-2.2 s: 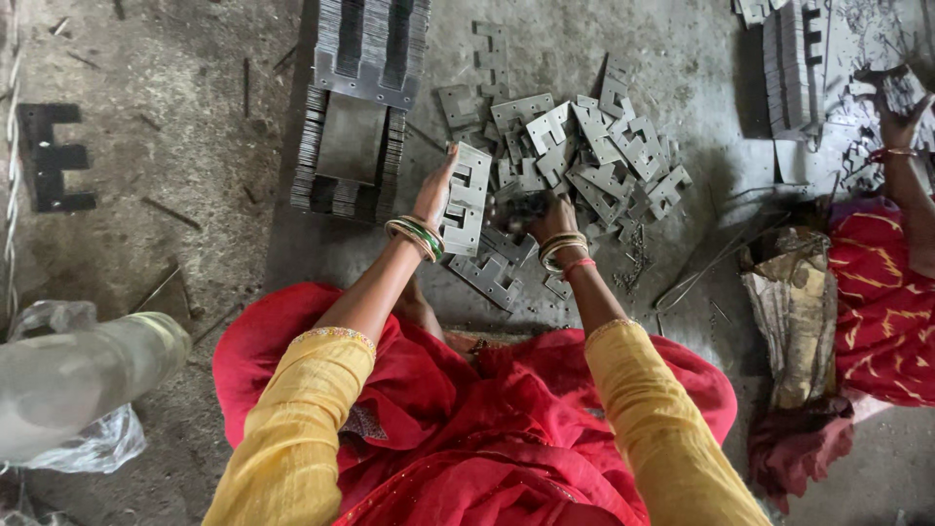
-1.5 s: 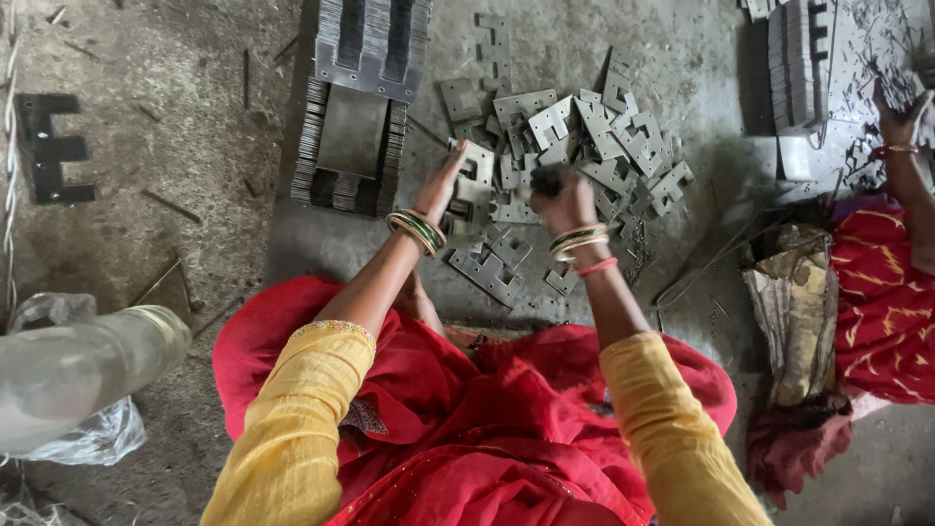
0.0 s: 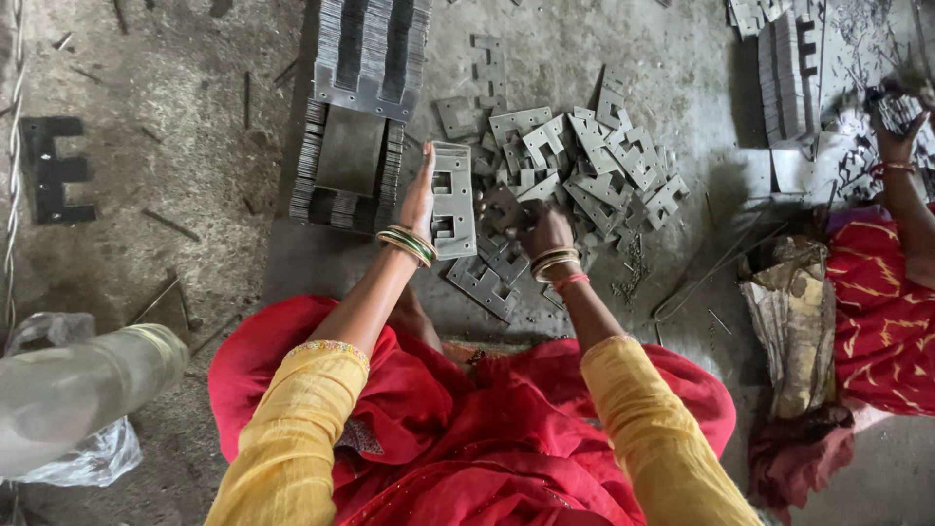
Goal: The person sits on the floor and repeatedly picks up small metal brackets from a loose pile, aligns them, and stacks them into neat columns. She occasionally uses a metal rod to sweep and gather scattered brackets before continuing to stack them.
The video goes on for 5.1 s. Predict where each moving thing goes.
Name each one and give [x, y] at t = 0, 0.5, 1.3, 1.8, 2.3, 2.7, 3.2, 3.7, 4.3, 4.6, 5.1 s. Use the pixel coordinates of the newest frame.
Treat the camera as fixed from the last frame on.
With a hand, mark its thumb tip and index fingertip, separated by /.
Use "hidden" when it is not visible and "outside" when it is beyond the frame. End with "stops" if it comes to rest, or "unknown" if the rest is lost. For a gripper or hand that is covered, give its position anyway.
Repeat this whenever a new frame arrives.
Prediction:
left hand: [430, 160]/[437, 145] [426, 160]/[446, 149] [434, 162]/[436, 146] [442, 160]/[437, 147] [460, 157]/[439, 162] [449, 160]/[458, 152] [454, 167]/[459, 157] [464, 167]/[463, 161] [437, 154]/[457, 142] [434, 151]/[459, 142] [446, 156]/[459, 148]
right hand: [518, 218]/[523, 200] [538, 212]/[531, 173] [527, 197]/[525, 162] [528, 224]/[515, 199] [535, 186]/[528, 176] [516, 173]/[521, 166] [509, 213]/[511, 211] [492, 222]/[509, 217] [498, 222]/[523, 214] [524, 217]/[542, 220] [512, 174]/[533, 164]

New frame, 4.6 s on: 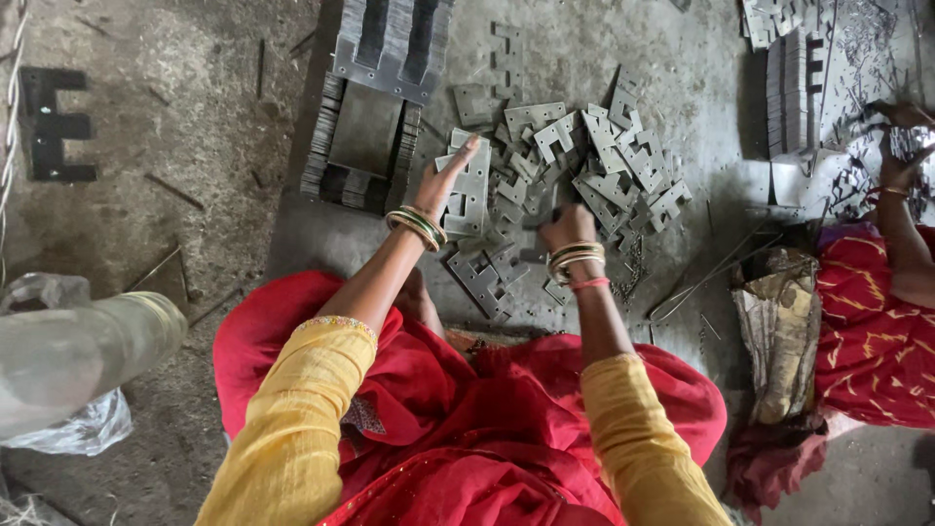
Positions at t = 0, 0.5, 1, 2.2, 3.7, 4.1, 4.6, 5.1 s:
dark E-shaped metal bracket: [475, 283] [475, 283] [475, 283] [475, 283] [475, 283] [475, 283] [469, 278] [519, 252]
left hand: [453, 147]/[477, 140] [464, 152]/[475, 146] [449, 153]/[476, 141] [464, 152]/[461, 145] [467, 148]/[480, 138] [473, 153]/[473, 143] [468, 146]/[485, 138] [462, 143]/[478, 138]
right hand: [534, 221]/[551, 225] [525, 177]/[547, 168] [528, 198]/[543, 186] [533, 198]/[548, 183] [501, 234]/[515, 211] [529, 220]/[535, 209] [484, 268]/[498, 248] [528, 247]/[530, 240]

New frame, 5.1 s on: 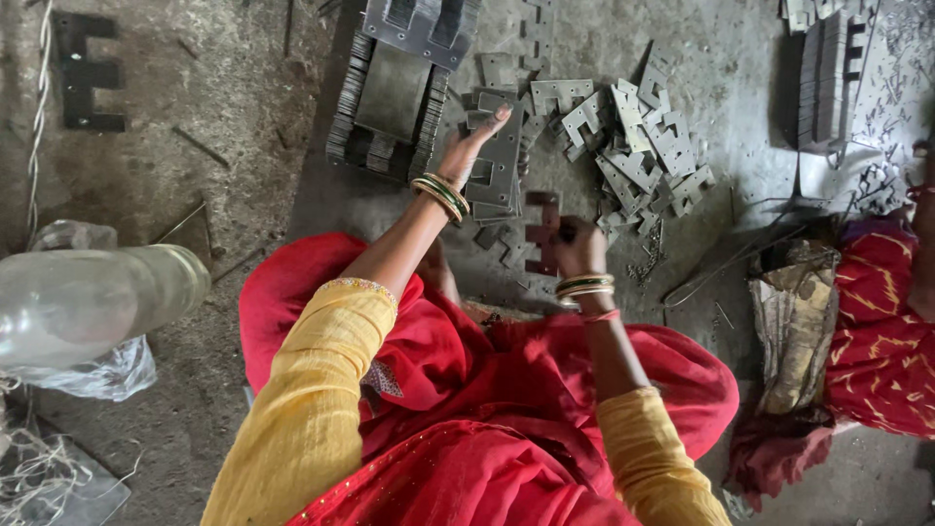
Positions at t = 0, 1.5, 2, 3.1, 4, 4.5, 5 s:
bundle of E-shaped metal brackets: [494, 155] [501, 168] [500, 170] [489, 175] [468, 98] [430, 77] [406, 38]
grey E-shaped metal bracket: [598, 261] [598, 261] [598, 261] [534, 277] hidden hidden hidden
left hand: [493, 118]/[508, 115] [497, 125]/[502, 121] [502, 128]/[507, 125] [488, 131]/[490, 123] [485, 98]/[479, 61] [402, 106]/[423, 53] [371, 61]/outside
right hand: [550, 230]/[553, 223] [516, 222]/[527, 211] [613, 208]/[618, 187] [527, 262]/[541, 254] [534, 149]/[542, 125] [429, 112]/[456, 52] [421, 75]/[493, 35]

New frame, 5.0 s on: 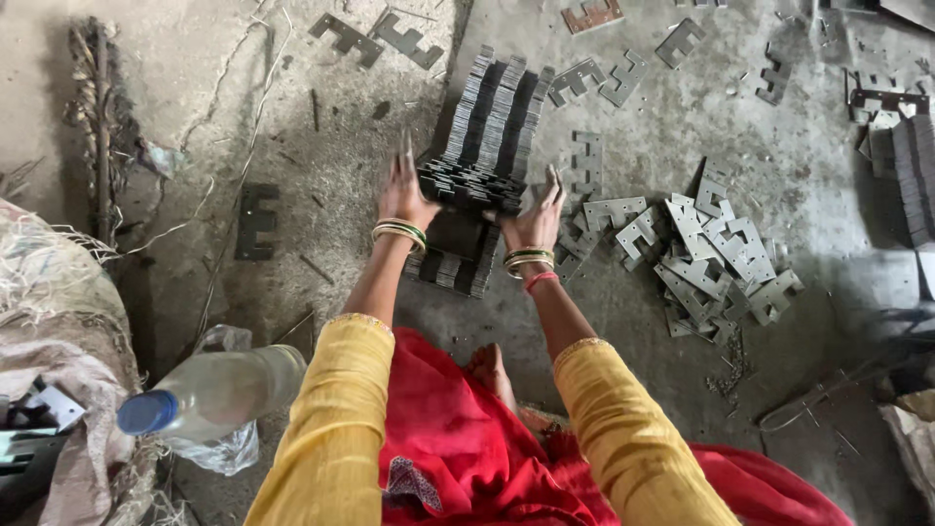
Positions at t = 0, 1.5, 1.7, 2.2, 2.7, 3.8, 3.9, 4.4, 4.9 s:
second bundle of E-shaped metal brackets: hidden hidden hidden hidden hidden [551, 339] [546, 339] [609, 376] [597, 356]
rusty E-shaped metal bracket: hidden hidden hidden hidden hidden [691, 390] [688, 395] [640, 381] [613, 362]
left hand: [446, 205]/[402, 129] [552, 253]/[523, 208] [560, 263]/[539, 228] [548, 325]/[578, 306] [542, 336]/[561, 317] [530, 344]/[538, 312] [533, 337]/[531, 320] [594, 371]/[590, 361] [589, 340]/[575, 335]
right hand: [486, 211]/[545, 173] [549, 303]/[570, 264] [599, 332]/[615, 304] [635, 355]/[658, 342] [615, 352]/[644, 348] [687, 423]/[690, 402] [686, 426]/[690, 407] [650, 406]/[649, 387] [625, 368]/[633, 351]

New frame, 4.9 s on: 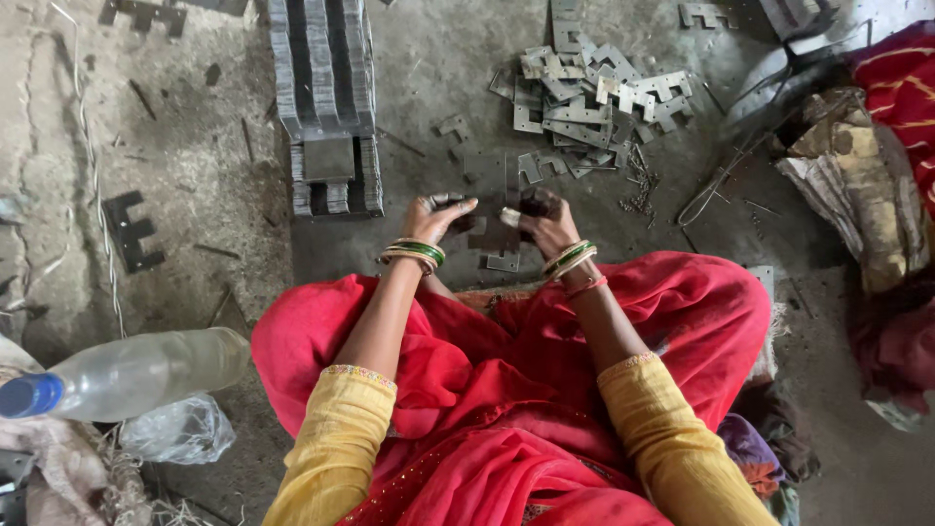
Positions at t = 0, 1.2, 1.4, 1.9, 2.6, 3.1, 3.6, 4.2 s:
second bundle of E-shaped metal brackets: [485, 212] [434, 172] [444, 181] [436, 181] [426, 184] [426, 180] [440, 185] [441, 176]
dark rusty E-shaped metal bracket: hidden hidden hidden hidden hidden [510, 124] [484, 108] [495, 148]
left hand: [469, 199]/[462, 203] [425, 163]/[441, 156] [441, 178]/[444, 172] [420, 164]/[426, 157] [431, 178]/[430, 171] [431, 175]/[424, 176] [405, 166]/[427, 171] [415, 167]/[431, 156]
right hand: [510, 211]/[515, 195] [496, 193]/[520, 150] [490, 224]/[529, 191] [501, 169]/[509, 155] [510, 184]/[518, 170] [474, 159]/[487, 140] [490, 162]/[490, 130] [526, 162]/[527, 149]

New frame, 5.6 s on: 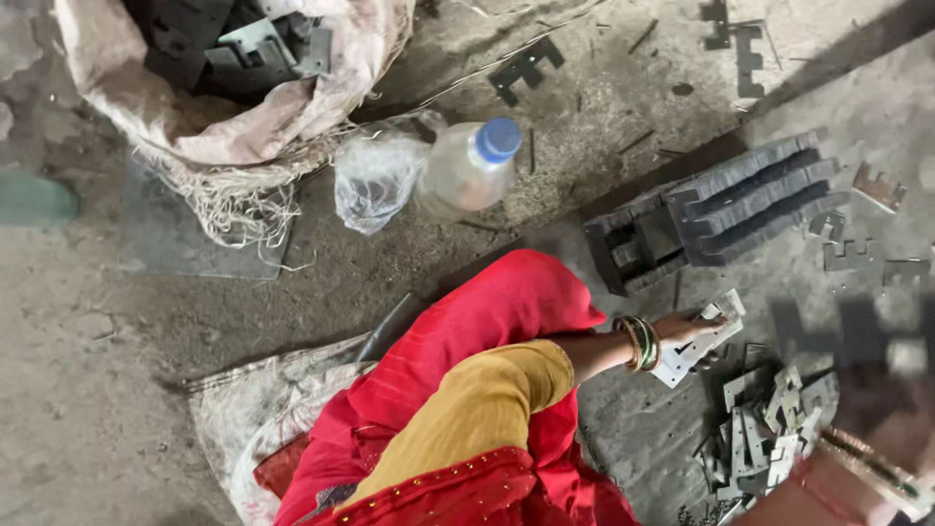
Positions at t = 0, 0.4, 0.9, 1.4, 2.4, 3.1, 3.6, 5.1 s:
second bundle of E-shaped metal brackets: [698, 338] [697, 334] [672, 318] [646, 335] [668, 347] [683, 368] [656, 362] [652, 366]
dark rusty E-shaped metal bracket: [855, 333] [789, 313] [822, 494] [834, 520] outside stops
left hand: [724, 325]/[727, 327] [731, 318]/[722, 309] [691, 330]/[687, 316] [661, 342]/[648, 326] [686, 358]/[670, 335] [707, 346]/[692, 374] [676, 329]/[674, 349] [664, 343]/[677, 355]
right hand: [805, 308]/[810, 267] [775, 325]/[789, 299] [813, 517]/[824, 518] [771, 492]/[801, 480] [708, 458]/[719, 468] [725, 433]/[739, 424] [701, 389]/[735, 402] [703, 412]/[718, 418]

